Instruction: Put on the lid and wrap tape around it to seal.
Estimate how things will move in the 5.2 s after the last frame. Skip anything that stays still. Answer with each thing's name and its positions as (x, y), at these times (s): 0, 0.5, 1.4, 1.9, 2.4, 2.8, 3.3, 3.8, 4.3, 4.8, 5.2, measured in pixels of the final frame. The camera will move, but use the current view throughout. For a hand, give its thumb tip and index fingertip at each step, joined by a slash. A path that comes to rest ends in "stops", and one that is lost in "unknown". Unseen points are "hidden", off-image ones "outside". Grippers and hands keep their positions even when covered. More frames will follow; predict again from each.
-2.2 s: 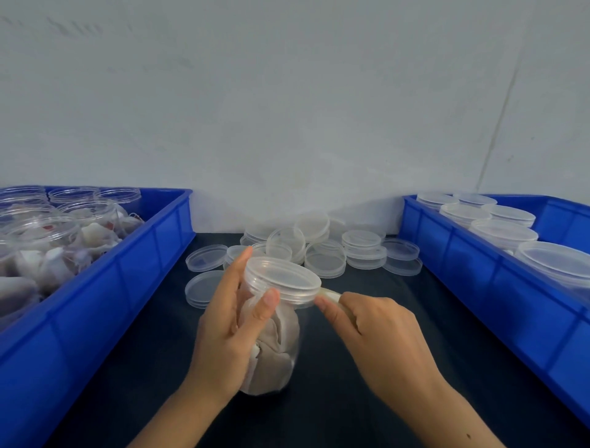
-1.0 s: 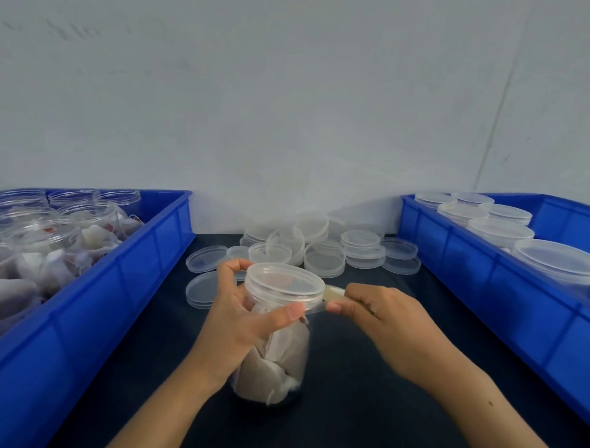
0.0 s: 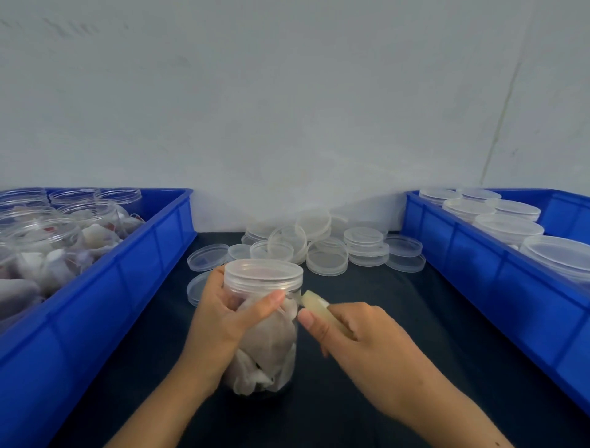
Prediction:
clear plastic cup of sachets with lid: (263, 328) (266, 329) (273, 330) (269, 318) (261, 322) (273, 331) (271, 332) (276, 333) (273, 325) (271, 322) (267, 315)
roll of clear tape: (324, 313) (347, 293) (336, 309) (330, 310) (330, 309) (351, 284) (345, 290) (343, 293) (334, 302) (330, 301) (322, 305)
left hand: (284, 307)/(264, 262) (285, 312)/(280, 268) (293, 317)/(274, 255) (296, 308)/(262, 247) (295, 313)/(262, 262) (299, 320)/(276, 273) (295, 329)/(267, 266) (298, 322)/(276, 271) (322, 321)/(268, 260) (322, 327)/(261, 264) (315, 332)/(260, 261)
right hand: (298, 319)/(337, 349) (316, 300)/(367, 329) (310, 311)/(352, 342) (305, 325)/(338, 346) (307, 310)/(349, 335) (326, 290)/(350, 318) (321, 290)/(349, 321) (323, 290)/(352, 322) (312, 301)/(339, 337) (311, 302)/(332, 333) (312, 312)/(316, 337)

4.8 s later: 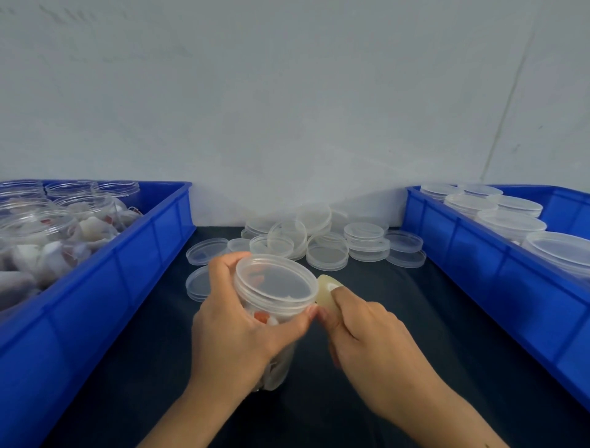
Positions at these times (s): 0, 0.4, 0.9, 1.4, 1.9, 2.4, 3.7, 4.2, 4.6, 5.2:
clear plastic cup of sachets with lid: (272, 316) (268, 309) (267, 309) (274, 292) (278, 282) (285, 282) (275, 277) (291, 274) (299, 266) (299, 281)
roll of clear tape: (332, 296) (323, 300) (327, 297) (328, 295) (337, 283) hidden (341, 283) (342, 278) (383, 258) (348, 275)
left hand: (324, 321)/(262, 257) (317, 326)/(261, 254) (319, 324)/(267, 248) (331, 316)/(269, 239) (337, 316)/(272, 230) (346, 322)/(281, 230) (330, 306)/(271, 228) (336, 303)/(277, 226) (348, 309)/(288, 215) (344, 323)/(291, 236)
right hand: (313, 296)/(333, 328) (313, 306)/(318, 332) (310, 300)/(330, 334) (317, 297)/(337, 328) (323, 288)/(336, 316) (330, 289)/(333, 322) (313, 291)/(332, 322) (328, 286)/(343, 317) (380, 265)/(384, 294) (342, 275)/(358, 305)

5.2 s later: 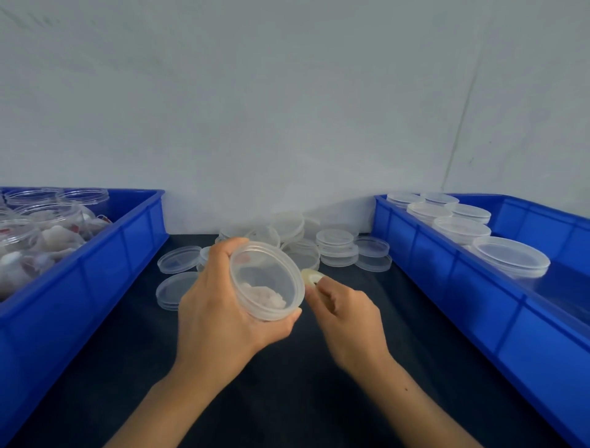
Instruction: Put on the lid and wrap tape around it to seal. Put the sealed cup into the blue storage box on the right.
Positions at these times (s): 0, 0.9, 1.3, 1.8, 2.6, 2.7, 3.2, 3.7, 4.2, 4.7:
clear plastic cup of sachets with lid: (264, 286) (265, 321) (265, 320) (347, 277) (533, 185) (528, 199) (504, 239) (500, 232) (505, 234) (505, 234)
roll of clear tape: (314, 280) (307, 316) stops
left hand: (305, 324)/(257, 244) (301, 323)/(264, 258) (301, 307)/(264, 255) (396, 255)/(339, 208) (534, 190)/(511, 158) (517, 202)/(508, 171) (504, 229)/(486, 216) (502, 232)/(486, 229) (382, 223)/(386, 222) (175, 275)/(181, 278)
right hand: (307, 280)/(323, 308) (280, 302)/(278, 254) (290, 285)/(283, 252) (329, 302)/(356, 237) (506, 196)/(561, 144) (503, 208)/(555, 165) (483, 234)/(515, 226) (505, 236)/(523, 225) (414, 212)/(407, 189) (190, 288)/(174, 275)

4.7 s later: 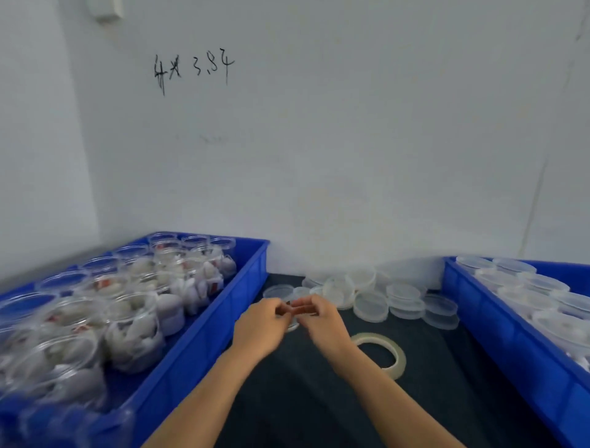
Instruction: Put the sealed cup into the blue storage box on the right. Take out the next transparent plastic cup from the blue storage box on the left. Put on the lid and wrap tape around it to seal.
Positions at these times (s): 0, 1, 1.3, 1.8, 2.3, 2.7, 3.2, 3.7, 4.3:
clear plastic cup of sachets: (134, 333) (120, 334) (132, 330) (173, 268) (300, 300) (319, 322) (308, 317) (307, 317) (316, 318)
translucent round plastic lid: (337, 290) (337, 290) (337, 290) (337, 290) (337, 290) (337, 290) (337, 290) (337, 289) (359, 340)
left hand: (291, 308)/(293, 311) (126, 326)/(126, 319) (134, 322)/(131, 320) (192, 270)/(181, 249) (318, 305)/(286, 269) (332, 363)/(306, 318) (324, 352)/(297, 316) (325, 352)/(298, 320) (321, 347)/(310, 316)
right hand: (300, 318)/(290, 308) (147, 322)/(136, 305) (157, 321)/(159, 302) (199, 256)/(191, 251) (306, 292)/(313, 286) (324, 320)/(331, 315) (330, 303)/(345, 288) (321, 301)/(338, 285) (345, 356)/(369, 312)

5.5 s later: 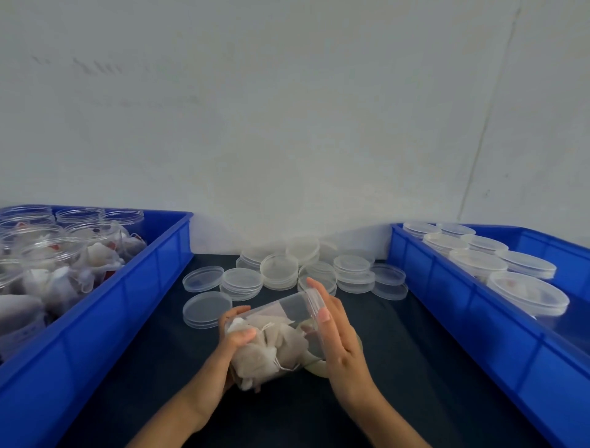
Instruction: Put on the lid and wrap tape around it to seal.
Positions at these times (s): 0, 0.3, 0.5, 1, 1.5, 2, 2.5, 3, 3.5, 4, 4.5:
roll of clear tape: (324, 356) (324, 356) (324, 356) (324, 356) (324, 356) (324, 356) (324, 356) (324, 356) (327, 345) (333, 323) (335, 304)
clear plastic cup of sachets: (273, 340) (268, 334) (284, 324) (283, 330) (278, 330) (272, 330) (280, 328) (291, 332) (248, 319) (262, 311) (271, 306)
translucent round plastic lid: (318, 319) (313, 316) (329, 319) (328, 330) (325, 329) (316, 331) (326, 326) (313, 320) (247, 287) (263, 278) (271, 274)
left hand: (259, 353)/(262, 316) (253, 317)/(277, 328) (287, 354)/(260, 281) (284, 346)/(259, 286) (269, 333)/(258, 289) (263, 332)/(251, 290) (276, 335)/(261, 296) (296, 382)/(279, 296) (272, 351)/(235, 304) (260, 340)/(239, 291) (292, 346)/(298, 323)
right hand: (316, 302)/(306, 277) (306, 312)/(299, 275) (326, 295)/(308, 284) (326, 308)/(296, 302) (310, 314)/(318, 274) (309, 320)/(304, 287) (326, 299)/(311, 317) (303, 314)/(304, 278) (298, 359)/(310, 337) (317, 335)/(310, 338) (330, 307)/(333, 327)

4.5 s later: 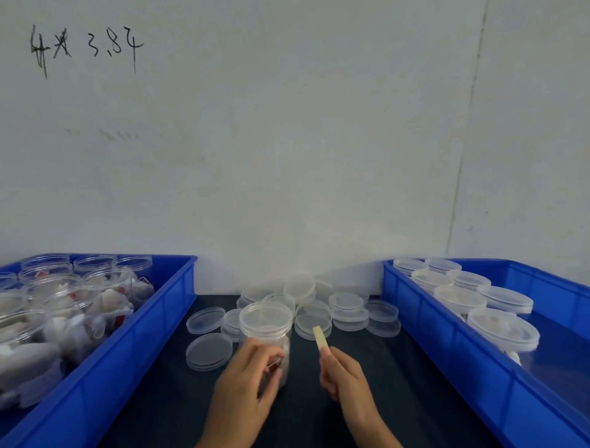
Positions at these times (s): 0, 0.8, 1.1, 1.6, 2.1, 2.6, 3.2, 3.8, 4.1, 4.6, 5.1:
roll of clear tape: (323, 345) (334, 355) (329, 357) (324, 357) (325, 358) (319, 355) (319, 363) (333, 339) (334, 336) (338, 343) (336, 342)
clear plastic cup of sachets: (265, 344) (265, 344) (265, 344) (265, 344) (265, 344) (265, 344) (265, 344) (266, 348) (280, 364) (299, 372) (299, 373)
translucent round plastic lid: (266, 318) (266, 318) (266, 318) (266, 318) (266, 318) (266, 318) (266, 318) (266, 317) (278, 322) (301, 330) (300, 331)
left hand: (286, 386)/(291, 364) (337, 376)/(345, 357) (324, 374)/(331, 353) (318, 372)/(326, 351) (319, 369)/(325, 346) (313, 363)/(316, 365) (295, 342)/(294, 345) (293, 352)/(239, 309) (301, 357)/(261, 305) (325, 367)/(288, 306) (320, 357)/(291, 311)
right hand: (321, 347)/(322, 367) (332, 357)/(323, 360) (324, 357)/(316, 366) (319, 364)/(311, 368) (321, 370)/(308, 368) (305, 390)/(302, 369) (318, 360)/(303, 347) (320, 346)/(310, 362) (321, 337)/(335, 372) (317, 339)/(327, 376) (318, 337)/(329, 372)

